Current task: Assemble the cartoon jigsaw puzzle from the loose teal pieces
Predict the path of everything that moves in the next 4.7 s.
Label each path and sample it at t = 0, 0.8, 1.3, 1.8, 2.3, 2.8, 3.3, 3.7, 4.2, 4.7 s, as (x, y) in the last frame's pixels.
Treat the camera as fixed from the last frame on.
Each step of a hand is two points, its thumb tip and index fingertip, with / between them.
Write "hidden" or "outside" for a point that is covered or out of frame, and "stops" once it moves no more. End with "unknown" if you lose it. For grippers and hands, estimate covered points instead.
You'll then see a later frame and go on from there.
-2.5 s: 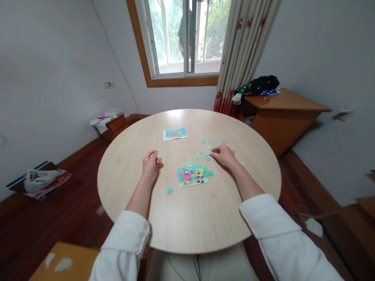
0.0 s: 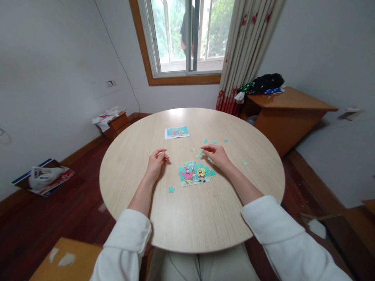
teal puzzle piece: (202, 151) (185, 164) stops
left hand: (166, 153)/(165, 151) (166, 154)/(166, 152) (166, 154)/(166, 152) (170, 157)/(172, 155) (171, 160)/(174, 159) (171, 160)/(173, 159) (172, 160)/(173, 159) (171, 160)/(173, 159) (171, 160)/(174, 159) (172, 157)/(171, 155)
right hand: (202, 151)/(200, 150) (186, 162)/(183, 162) (185, 163)/(182, 163) (185, 165)/(182, 163) (184, 164)/(180, 161) (188, 161)/(182, 161) (189, 162)/(182, 164) (190, 163)/(182, 165) (189, 163)/(183, 167) (212, 146)/(206, 147)

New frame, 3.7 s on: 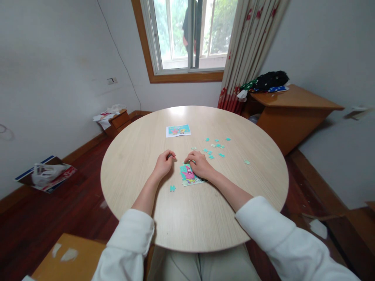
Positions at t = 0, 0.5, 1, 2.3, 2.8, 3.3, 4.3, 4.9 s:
left hand: (172, 158)/(175, 158) (172, 158)/(175, 158) (173, 155)/(172, 154) (181, 164)/(184, 164) (181, 162)/(183, 161) (172, 150)/(171, 153) (170, 149)/(168, 153) (169, 150)/(167, 153)
right hand: (191, 161)/(183, 164) (191, 162)/(184, 165) (214, 145)/(208, 145) (207, 158)/(206, 161) (210, 152)/(208, 156) (207, 155)/(204, 158) (207, 155)/(204, 158) (201, 156)/(198, 155)

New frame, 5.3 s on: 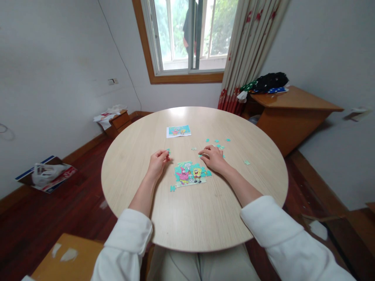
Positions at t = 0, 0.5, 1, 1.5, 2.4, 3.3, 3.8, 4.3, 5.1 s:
teal puzzle piece: (200, 156) (201, 156) (202, 156) (203, 156) (203, 156) (203, 156) (204, 149) stops
left hand: (170, 151)/(168, 153) (171, 151)/(168, 153) (170, 152)/(167, 150) (171, 153)/(168, 150) (163, 158)/(164, 159) (163, 156)/(164, 157) (163, 155)/(164, 156) stops
right hand: (201, 156)/(199, 155) (201, 156)/(200, 156) (202, 156)/(200, 155) (202, 157)/(201, 155) (202, 156)/(201, 155) (202, 157)/(202, 155) (202, 150)/(205, 150) (203, 149)/(203, 147) (204, 148)/(203, 146)

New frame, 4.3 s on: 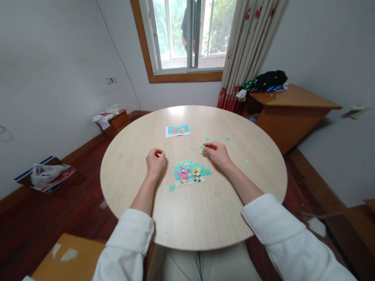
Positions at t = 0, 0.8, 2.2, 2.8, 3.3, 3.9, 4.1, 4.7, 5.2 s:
teal puzzle piece: (202, 148) (202, 147) (193, 154) (186, 161) (180, 159) (175, 158) (175, 161) stops
left hand: (163, 153)/(163, 155) (161, 152)/(162, 153) (168, 153)/(172, 152) (183, 160)/(183, 156) (179, 159)/(181, 156) (174, 158)/(175, 158) (174, 160)/(174, 161) (174, 162)/(174, 163) (175, 163)/(175, 164)
right hand: (202, 148)/(203, 146) (203, 147)/(203, 145) (193, 155)/(194, 153) (187, 161)/(188, 159) (188, 160)/(190, 159) (190, 160)/(190, 159) (191, 162)/(189, 162) stops

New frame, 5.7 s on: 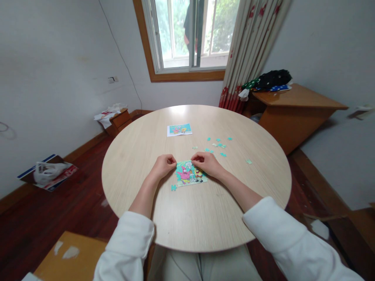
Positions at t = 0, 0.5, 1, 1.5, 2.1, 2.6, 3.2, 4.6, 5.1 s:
teal puzzle piece: (207, 150) (207, 150) (207, 150) (207, 150) (208, 151) (208, 150) (210, 146) (209, 142) (210, 142)
left hand: (176, 164)/(176, 166) (175, 161)/(175, 162) (169, 155)/(169, 157) stops
right hand: (192, 163)/(191, 163) (206, 146)/(207, 146) (210, 151)/(208, 149) (207, 152)/(206, 150) (207, 152)/(207, 151) (208, 149)/(207, 151) (211, 145)/(209, 148) (209, 143)/(211, 141) (209, 143)/(210, 141)

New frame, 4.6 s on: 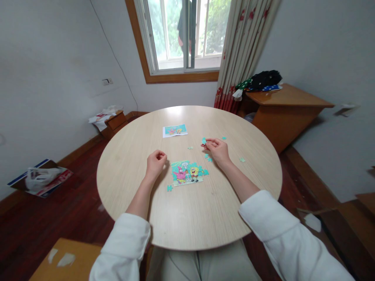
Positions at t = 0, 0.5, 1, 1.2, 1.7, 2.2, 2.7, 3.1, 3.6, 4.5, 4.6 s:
teal puzzle piece: (203, 142) (203, 142) (203, 145) (202, 146) (202, 146) (199, 149) (197, 155) (196, 154) (196, 153) (184, 161) (184, 161)
left hand: (166, 157)/(166, 158) (166, 157)/(165, 158) (165, 156)/(165, 158) (165, 157)/(165, 158) (165, 158)/(164, 158) (164, 157)/(164, 158) (164, 157)/(163, 157) (164, 157)/(163, 158) (166, 155)/(165, 155) (186, 167)/(184, 160) (185, 166)/(185, 161)
right hand: (204, 143)/(205, 141) (204, 143)/(204, 141) (201, 144)/(205, 145) (200, 145)/(204, 146) (200, 145)/(203, 145) (198, 147)/(199, 149) (194, 152)/(197, 154) (194, 151)/(195, 153) (194, 151)/(194, 151) (185, 162)/(183, 158) (185, 162)/(182, 159)

